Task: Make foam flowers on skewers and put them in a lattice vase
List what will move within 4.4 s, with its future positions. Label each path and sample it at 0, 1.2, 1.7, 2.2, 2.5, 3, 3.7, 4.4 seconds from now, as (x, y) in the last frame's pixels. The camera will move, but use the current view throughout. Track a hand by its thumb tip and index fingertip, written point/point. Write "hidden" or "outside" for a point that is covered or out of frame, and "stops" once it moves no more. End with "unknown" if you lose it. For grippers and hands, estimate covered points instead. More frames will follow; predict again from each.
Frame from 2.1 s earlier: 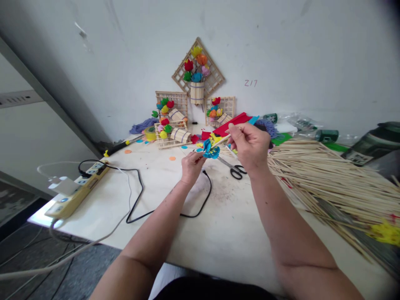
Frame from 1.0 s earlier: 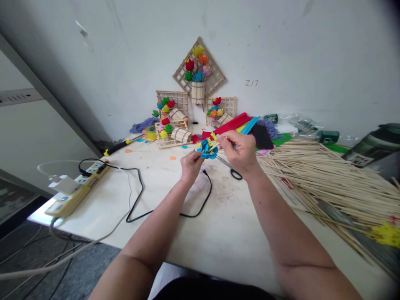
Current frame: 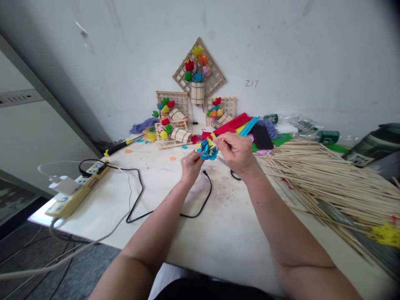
short thin wooden stick: (213, 147) (211, 147) (212, 146) (216, 144) (216, 144) (217, 144) (220, 143) (236, 130)
left hand: (205, 155)/(203, 160) (205, 155)/(204, 159) (206, 156)/(206, 157) (207, 156)/(206, 156) (201, 151)/(202, 158) (205, 152)/(202, 161) (209, 154)/(205, 162) (204, 156)/(208, 153)
right hand: (217, 139)/(215, 147) (213, 144)/(212, 150) (214, 143)/(213, 148) (218, 138)/(217, 146) (219, 137)/(218, 145) (219, 136)/(220, 146) (220, 135)/(223, 147) (258, 120)/(241, 126)

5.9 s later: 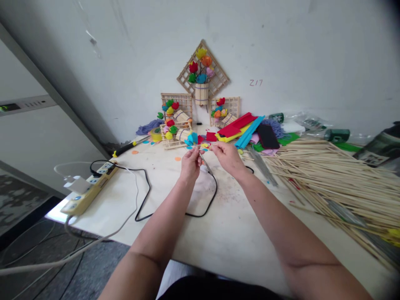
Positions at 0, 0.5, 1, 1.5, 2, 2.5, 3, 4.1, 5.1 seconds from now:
blue foam flower with yellow center on a skewer: (192, 141) (200, 143) (203, 144) (205, 144) (206, 146) (207, 147) (208, 148) (205, 145) (208, 147)
short thin wooden stick: (207, 148) (208, 150) (209, 150) (211, 150) (212, 150) stops
left hand: (202, 147)/(202, 148) (209, 150)/(208, 155) (213, 154)/(209, 156) (215, 155)/(210, 156) (217, 155)/(211, 156) (217, 156)/(212, 157) (217, 156)/(213, 158) (215, 155)/(211, 156) (214, 157)/(211, 158)
right hand: (213, 147)/(210, 151) (212, 151)/(209, 154) (212, 150)/(209, 149) (212, 151)/(210, 154) (213, 150)/(220, 158) stops

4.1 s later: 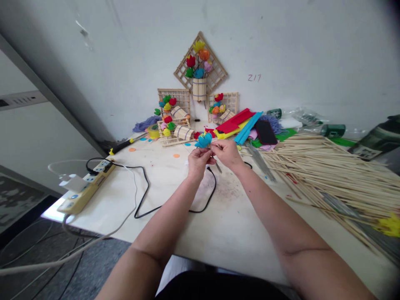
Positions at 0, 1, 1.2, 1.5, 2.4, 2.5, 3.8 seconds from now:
short thin wooden stick: (211, 146) (214, 146) (215, 147) (215, 147) (208, 146) (209, 144) (223, 147)
right hand: (213, 147)/(218, 154) (214, 148)/(216, 154) (215, 149)/(217, 153) (216, 149)/(216, 153) (212, 148)/(211, 150) (218, 143)/(214, 142) (231, 151)/(229, 148)

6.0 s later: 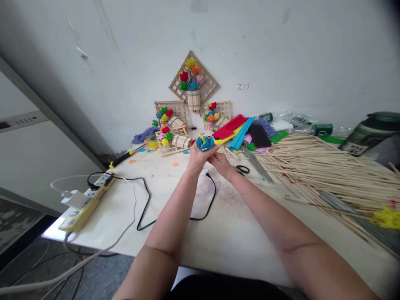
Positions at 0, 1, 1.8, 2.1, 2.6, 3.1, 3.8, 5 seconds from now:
blue foam flower with yellow center on a skewer: (205, 143) (210, 145) (218, 147) (218, 150) (218, 150) (218, 144) (213, 142) (213, 144)
left hand: (220, 147)/(212, 144) (226, 150)/(218, 146) (231, 154)/(218, 152) (230, 156)/(216, 154) (230, 162)/(223, 153) (227, 151)/(218, 146) (224, 150)/(214, 140) (227, 155)/(218, 140)
right hand: (207, 154)/(206, 161) (207, 153)/(209, 159) (210, 155)/(214, 159) (210, 157)/(213, 162) (209, 159)/(211, 166) (213, 152)/(211, 158) (212, 151)/(212, 160) (211, 153)/(211, 162)

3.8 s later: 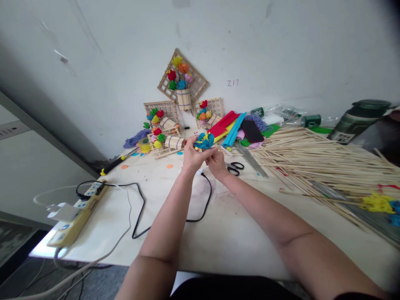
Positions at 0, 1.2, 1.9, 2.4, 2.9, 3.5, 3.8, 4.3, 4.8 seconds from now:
left hand: (216, 148)/(206, 139) (219, 154)/(209, 139) (218, 154)/(210, 147) (219, 150)/(211, 142) unknown
right hand: (204, 151)/(205, 160) (204, 153)/(204, 162) (201, 156)/(202, 163) (202, 156)/(200, 159) (205, 152)/(209, 161) (201, 154)/(203, 157) (204, 153)/(203, 157) (213, 142)/(214, 145) (208, 142)/(208, 140)

